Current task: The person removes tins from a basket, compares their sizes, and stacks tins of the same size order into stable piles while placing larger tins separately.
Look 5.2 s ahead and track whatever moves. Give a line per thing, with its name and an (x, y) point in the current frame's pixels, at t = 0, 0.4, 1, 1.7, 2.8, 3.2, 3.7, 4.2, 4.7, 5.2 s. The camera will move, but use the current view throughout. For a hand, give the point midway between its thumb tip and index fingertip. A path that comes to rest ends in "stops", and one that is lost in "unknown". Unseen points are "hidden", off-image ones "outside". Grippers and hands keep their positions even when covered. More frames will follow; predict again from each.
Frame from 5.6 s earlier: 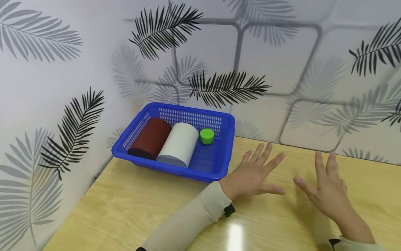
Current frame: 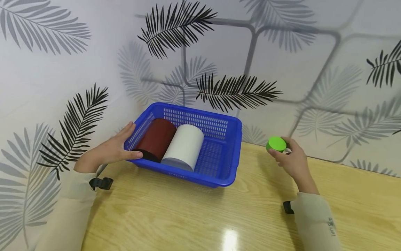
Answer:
small green tin: (276, 146) (281, 152) (279, 156) stops
large white tin: (184, 147) (184, 147) (184, 147) (184, 147) (184, 147) (184, 147) (182, 146) (181, 146) (183, 144) (192, 141)
right hand: (270, 141) (275, 148) (273, 151) (282, 140) (226, 112) (198, 109) (195, 128) (193, 132) (193, 130) (196, 123)

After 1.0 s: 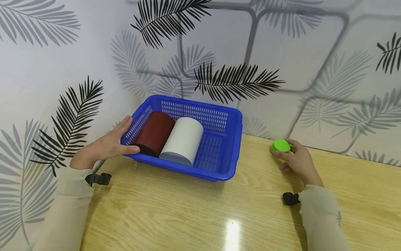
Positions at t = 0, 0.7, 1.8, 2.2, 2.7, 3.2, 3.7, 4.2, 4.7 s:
large white tin: (182, 141) (182, 141) (182, 141) (182, 141) (181, 140) (180, 140) (182, 138) (191, 135) (192, 122)
right hand: (274, 143) (284, 132) (226, 104) (197, 101) (195, 122) (192, 126) (192, 123) (195, 116) (199, 100)

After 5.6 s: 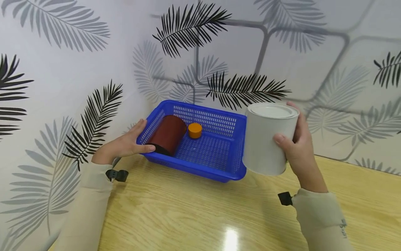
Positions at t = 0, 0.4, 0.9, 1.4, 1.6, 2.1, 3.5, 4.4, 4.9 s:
large white tin: (269, 139) (297, 150) (343, 160) (354, 167) (354, 168) (353, 163) (357, 160) stops
right hand: (274, 117) (302, 133) (345, 148) (359, 156) (360, 157) (358, 156) (374, 136) (253, 94) (211, 89)

